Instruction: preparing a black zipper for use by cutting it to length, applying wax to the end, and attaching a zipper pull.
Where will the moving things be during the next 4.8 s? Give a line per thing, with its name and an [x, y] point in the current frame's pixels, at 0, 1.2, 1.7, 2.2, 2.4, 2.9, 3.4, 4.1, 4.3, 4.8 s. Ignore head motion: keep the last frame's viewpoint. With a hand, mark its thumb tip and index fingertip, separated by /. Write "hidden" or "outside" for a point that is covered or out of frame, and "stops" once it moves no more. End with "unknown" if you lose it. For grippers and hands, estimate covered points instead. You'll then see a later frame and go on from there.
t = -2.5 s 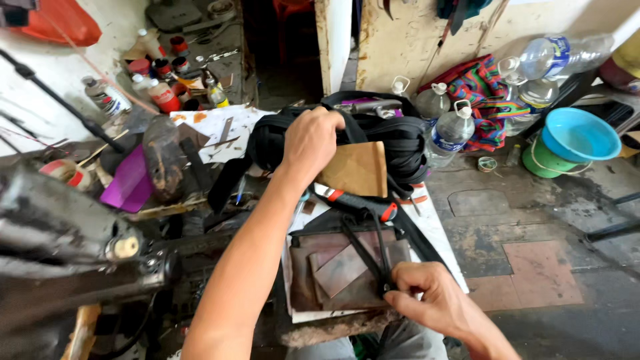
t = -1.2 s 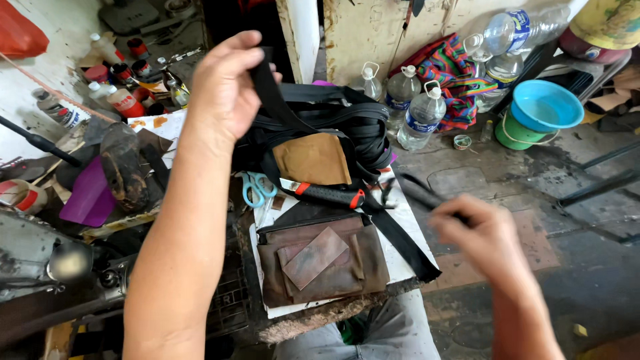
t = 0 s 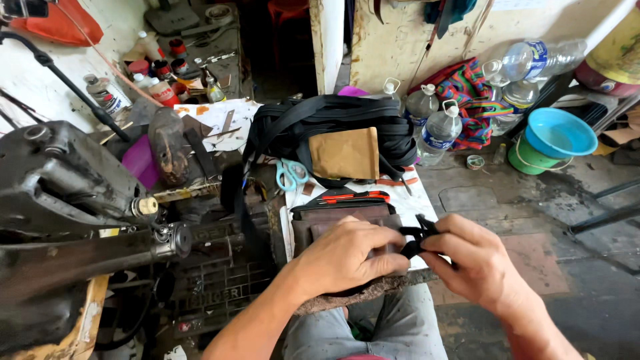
length of new black zipper: [400, 246] [348, 219] [365, 245] [368, 246] [373, 243] [353, 231] [350, 233] [347, 236] [349, 233] [348, 230]
old zipper with brown leather end tabs: [424, 235] [372, 260] [382, 265] [382, 266] [390, 254] [361, 241] [356, 245] [358, 248] [358, 243] [355, 242]
left hand: [409, 264]/[404, 251] [354, 226]/[366, 210] [361, 252]/[389, 226] [370, 254]/[389, 237] [388, 294]/[373, 282] [314, 281]/[312, 280] [296, 276]/[300, 266] [292, 279]/[293, 275] [292, 272]/[303, 267] [291, 266]/[296, 259]
right hand: [422, 252]/[424, 249] [383, 301]/[371, 287] [396, 237]/[396, 184] [396, 235]/[394, 234] [412, 211]/[414, 214] [426, 196]/[435, 199] [415, 207]/[425, 210] [415, 213]/[422, 213] [414, 206]/[422, 206] [414, 198]/[415, 200]

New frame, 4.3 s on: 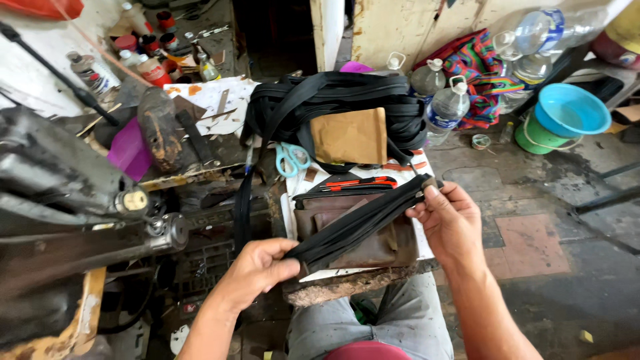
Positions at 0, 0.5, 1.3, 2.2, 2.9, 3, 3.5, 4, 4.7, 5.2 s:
old zipper with brown leather end tabs: [368, 233] [364, 231] [370, 236] [373, 230] [380, 229] [380, 230] [378, 227] [375, 226] [376, 226] [380, 225]
left hand: [299, 265]/[309, 259] [297, 257]/[302, 249] [287, 245]/[295, 253] [327, 263]/[305, 243] [328, 262]/[307, 246] [328, 263]/[308, 246] [326, 265]/[307, 244] [322, 264]/[296, 256] [295, 256]/[299, 257] [301, 256]/[294, 237]
right hand: [428, 193]/[437, 193] [427, 184]/[427, 186] [427, 182]/[428, 183] [430, 186]/[436, 190] [444, 189]/[448, 190] [445, 189]/[448, 191] [443, 186]/[439, 188] [439, 184]/[440, 187] [436, 185]/[437, 189] [444, 188]/[444, 190]

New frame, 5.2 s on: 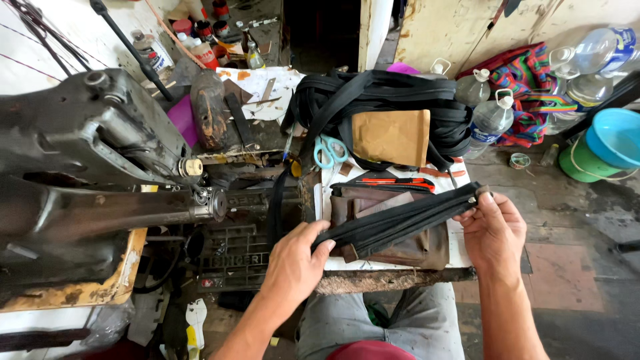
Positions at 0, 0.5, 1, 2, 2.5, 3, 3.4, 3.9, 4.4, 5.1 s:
bundle of black zipper tape: [382, 96] [382, 96] [382, 96] [382, 96] [382, 96] [375, 102] [387, 99] [408, 51] [376, 104] [377, 124]
length of new black zipper: [400, 213] [417, 199] [413, 199] [399, 199] [400, 205] [387, 204] [386, 206] [391, 198] [397, 210] [395, 202]
old zipper with brown leather end tabs: [412, 227] [438, 219] [441, 222] [439, 105] hidden hidden hidden hidden hidden hidden
scissors with bright blue handles: hidden hidden hidden hidden hidden hidden hidden [343, 91] [352, 93] [363, 94]
left hand: [332, 244]/[326, 225] [342, 229]/[335, 230] [354, 228]/[349, 234] [363, 231]/[358, 237] [349, 224]/[361, 237] [343, 224]/[354, 234] [342, 225]/[352, 233] [336, 221]/[350, 232] [345, 225]/[355, 238] [345, 220]/[356, 232]
right hand: [485, 198]/[485, 200] [499, 177]/[500, 181] [488, 172]/[488, 175] [458, 108]/[458, 104] [322, 137]/[312, 59] [345, 86]/[336, 61] [342, 133]/[336, 68] [399, 73]/[418, 33] [346, 122]/[331, 71] [363, 94]/[379, 87]

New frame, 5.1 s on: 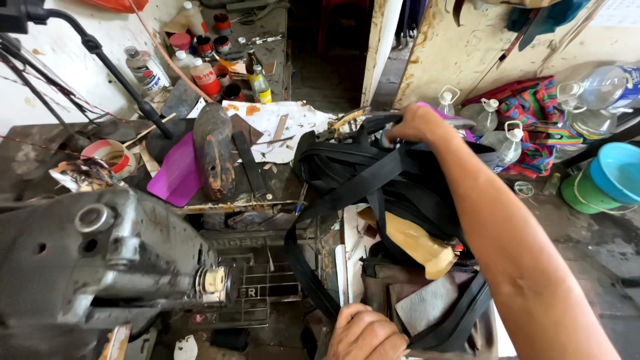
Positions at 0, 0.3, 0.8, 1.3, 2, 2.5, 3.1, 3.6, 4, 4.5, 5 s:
length of new black zipper: [458, 315] [465, 316] [472, 322] [473, 328] [455, 321] [437, 326] stops
scissors with bright blue handles: [386, 138] [403, 133] [433, 95] [459, 217] [461, 214] outside outside outside outside outside outside
left hand: [397, 336]/[406, 344] [402, 337]/[403, 346] outside/[407, 343] [421, 355]/[408, 344] [400, 339]/[399, 343] [371, 353]/outside outside outside outside outside outside
right hand: [388, 139]/[403, 131] [409, 137]/[398, 123] [454, 87]/[441, 80] [502, 237]/[542, 212] [493, 257]/[485, 251] outside outside outside outside outside outside

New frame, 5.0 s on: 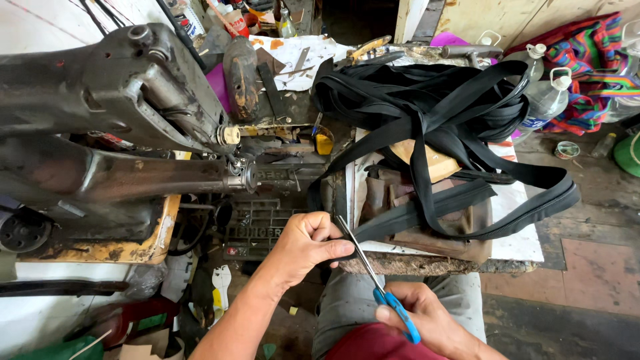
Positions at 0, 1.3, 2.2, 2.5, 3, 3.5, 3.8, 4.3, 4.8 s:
length of new black zipper: [422, 210] [404, 246] [381, 295] [397, 264] [419, 269] [432, 269] [455, 271] [546, 285] [572, 285]
scissors with bright blue handles: [377, 283] [479, 266] [432, 311] [461, 307] [469, 309] [487, 313] [509, 319] [600, 332] [625, 328]
left hand: [352, 247]/[309, 242] [386, 315]/[357, 306] [406, 268]/[413, 266] [410, 261]/[415, 268] [438, 269]/[423, 285] [456, 270]/[434, 287] [480, 274]/[459, 291] [572, 291]/[542, 301] [594, 287]/[564, 298]
right hand: [377, 312]/[397, 320] [422, 284]/[427, 264] [382, 322]/[393, 315] [456, 345]/[436, 336] [468, 353]/[469, 348] [478, 354]/[490, 355] [492, 357]/outside outside outside

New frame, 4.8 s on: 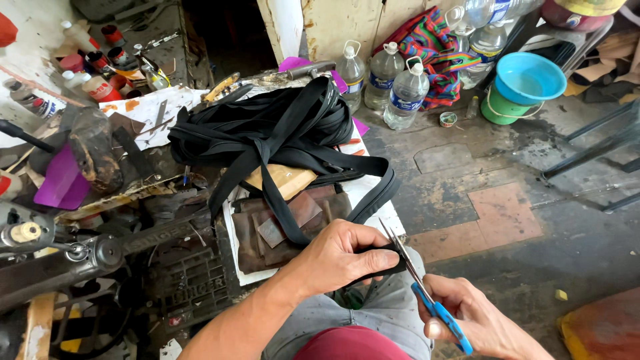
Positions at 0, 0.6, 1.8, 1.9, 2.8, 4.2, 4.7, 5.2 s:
length of new black zipper: [385, 260] [390, 259] [206, 251] [205, 237] [238, 197] [408, 259] [374, 155] outside
scissors with bright blue handles: [420, 284] [444, 274] [274, 148] [278, 151] [268, 146] stops
left hand: [398, 256]/[383, 274] [404, 256]/[396, 270] [204, 235]/[216, 237] [203, 222]/[214, 219] [226, 177]/[230, 172] [407, 262]/[398, 253] [373, 148]/[371, 143] outside
right hand: [427, 325]/[435, 320] [429, 308]/[435, 306] [287, 165]/[298, 144] [295, 166]/[306, 156] [242, 212]/[248, 218] [410, 274]/[418, 300] unknown

